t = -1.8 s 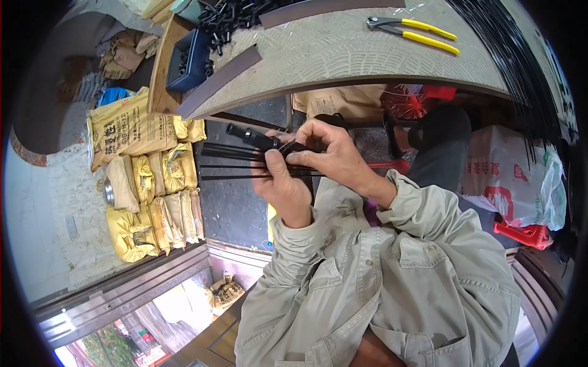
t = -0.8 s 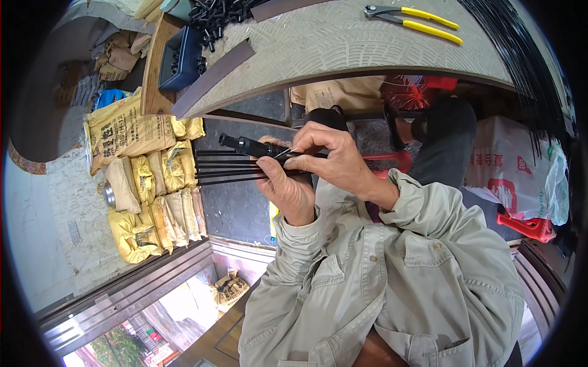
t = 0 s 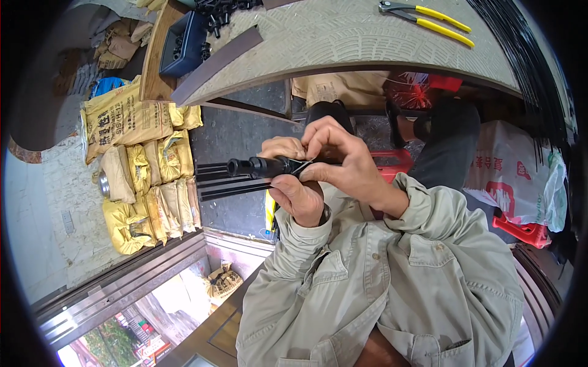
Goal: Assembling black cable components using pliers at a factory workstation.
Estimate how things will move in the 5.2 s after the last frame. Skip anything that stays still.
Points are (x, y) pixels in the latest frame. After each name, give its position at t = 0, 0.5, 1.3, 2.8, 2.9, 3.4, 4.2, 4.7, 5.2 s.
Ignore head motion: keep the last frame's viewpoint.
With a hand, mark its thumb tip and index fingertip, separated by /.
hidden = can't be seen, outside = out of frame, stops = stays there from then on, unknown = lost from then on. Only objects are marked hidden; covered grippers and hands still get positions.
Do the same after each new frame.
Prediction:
black rib bundle with plastic hub and wire: (274, 172) (289, 171) (358, 131) (358, 148) (359, 160) (362, 198) (362, 176) (342, 161) (299, 168)
yellow-handled pliers: (423, 18) (423, 18) (420, 12) (423, 141) (427, 164) (427, 204) (417, 163) (401, 157) (378, 120)
left hand: (273, 184)/(291, 153) (331, 157)/(311, 152) (381, 132)/(372, 121) (369, 149)/(363, 132) (377, 170)/(373, 131) (379, 233)/(397, 173) (393, 195)/(390, 149) (383, 185)/(347, 110) (339, 157)/(290, 105)
right hand: (304, 174)/(313, 158) (310, 171)/(314, 145) (437, 23)/(443, 13) (448, 142)/(444, 131) (459, 181)/(452, 161) (449, 221)/(433, 182) (447, 173)/(430, 147) (418, 167)/(416, 155) (386, 103)/(357, 90)

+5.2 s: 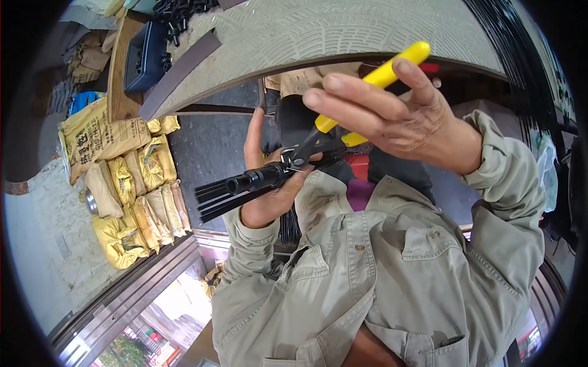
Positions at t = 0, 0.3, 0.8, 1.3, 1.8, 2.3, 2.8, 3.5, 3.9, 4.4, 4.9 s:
black rib bundle with plastic hub and wire: (266, 180) (270, 170) (273, 171) (279, 167) (278, 148) (265, 130) (262, 156) (258, 159) (254, 161) (271, 135) (290, 136)
yellow-handled pliers: (345, 124) (353, 143) (355, 153) (355, 146) (353, 139) (326, 170) (349, 147) (341, 147) (339, 149) outside outside
left hand: (307, 164)/(252, 114) (310, 157)/(276, 112) (319, 185)/(309, 133) (321, 185)/(313, 135) (264, 161)/(309, 124) (235, 144)/(306, 129) (236, 175)/(294, 134) (237, 175)/(288, 132) (245, 167)/(290, 137) (259, 135)/(289, 107) (288, 139)/(309, 115)
right hand: (353, 103)/(318, 95) (365, 143)/(351, 121) (388, 186)/(371, 142) (394, 151)/(375, 131) (398, 146)/(379, 131) (345, 195)/(353, 217) (379, 166)/(370, 149) (353, 167)/(356, 151) (362, 163)/(347, 139) (359, 0)/outside outside

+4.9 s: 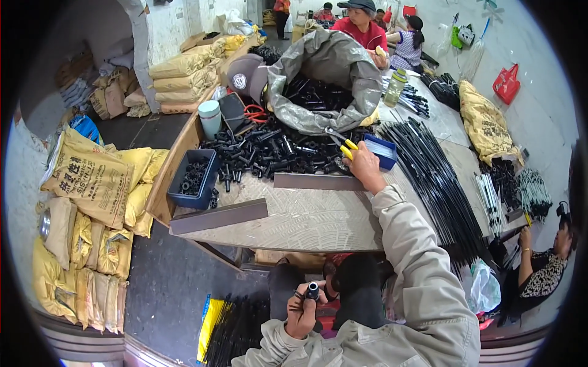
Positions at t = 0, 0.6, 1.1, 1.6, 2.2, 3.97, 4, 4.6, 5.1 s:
black rib bundle with plastic hub and wire: (310, 295) (303, 291) (298, 298) (327, 299) (325, 298) (304, 297) (299, 296) (311, 299) (306, 306)
yellow-handled pliers: (345, 144) (346, 146) (344, 146) (370, 261) (365, 290) (360, 284) (355, 286) (358, 289) (348, 295)
left hand: (312, 296)/(321, 283) (303, 292)/(316, 281) (299, 301)/(310, 285) (326, 304)/(339, 289) (329, 304)/(338, 293) (307, 298)/(316, 292) (301, 298)/(311, 293) (323, 308)/(326, 291) (317, 310)/(318, 290)
right hand: (344, 160)/(351, 156) (347, 159)/(351, 155) (346, 158)/(351, 153) (351, 289)/(345, 289) (346, 296)/(355, 291) (330, 296)/(329, 293) (329, 296)/(326, 293) (376, 281)/(364, 265) (373, 294)/(364, 283)

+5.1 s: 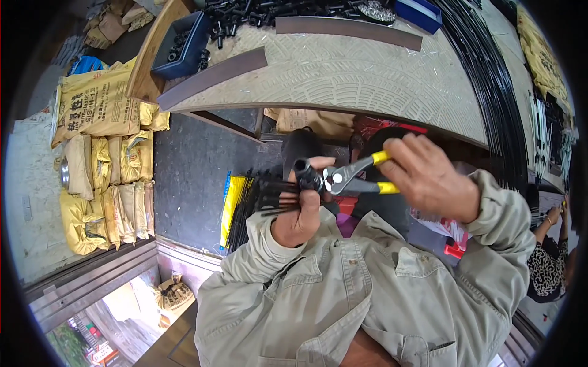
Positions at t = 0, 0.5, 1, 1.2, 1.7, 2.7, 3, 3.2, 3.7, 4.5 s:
black rib bundle with plastic hub and wire: (304, 183) (298, 191) (305, 175) (324, 185) (322, 182) (388, 185) (389, 180) (386, 177) (376, 165) (277, 164)
yellow-handled pliers: (366, 175) (382, 190) (373, 168) (407, 82) (412, 76) stops
left hand: (315, 192)/(328, 161) (297, 205)/(326, 177) (318, 184)/(323, 160) (346, 193)/(337, 177) (182, 155)/(207, 143) (403, 204)/(401, 172) (396, 193)/(394, 170) (390, 178)/(383, 172) (368, 161)/(369, 165) (278, 175)/(283, 158)
right hand: (402, 182)/(391, 163) (412, 210)/(396, 202) (392, 177)/(388, 160) (410, 101)/(417, 83) (430, 208)/(415, 152) (357, 199)/(354, 184) (401, 200)/(393, 151) (396, 180)/(389, 157) (403, 161)/(371, 139) (279, 88)/(276, 91)

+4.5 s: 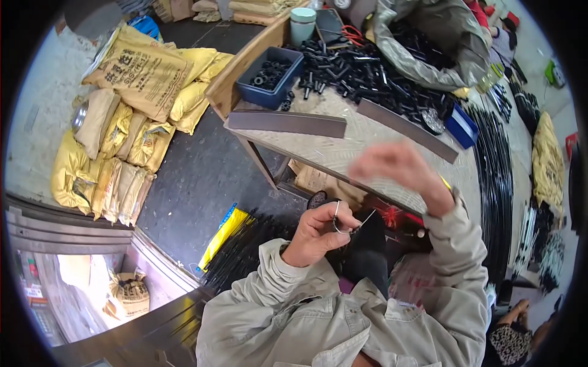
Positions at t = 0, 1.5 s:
black rib bundle with plastic hub and wire: (347, 231) (426, 234)
left hand: (348, 241)/(351, 228) (429, 242)/(430, 225)
right hand: (364, 171)/(358, 171) (440, 226)/(442, 215)

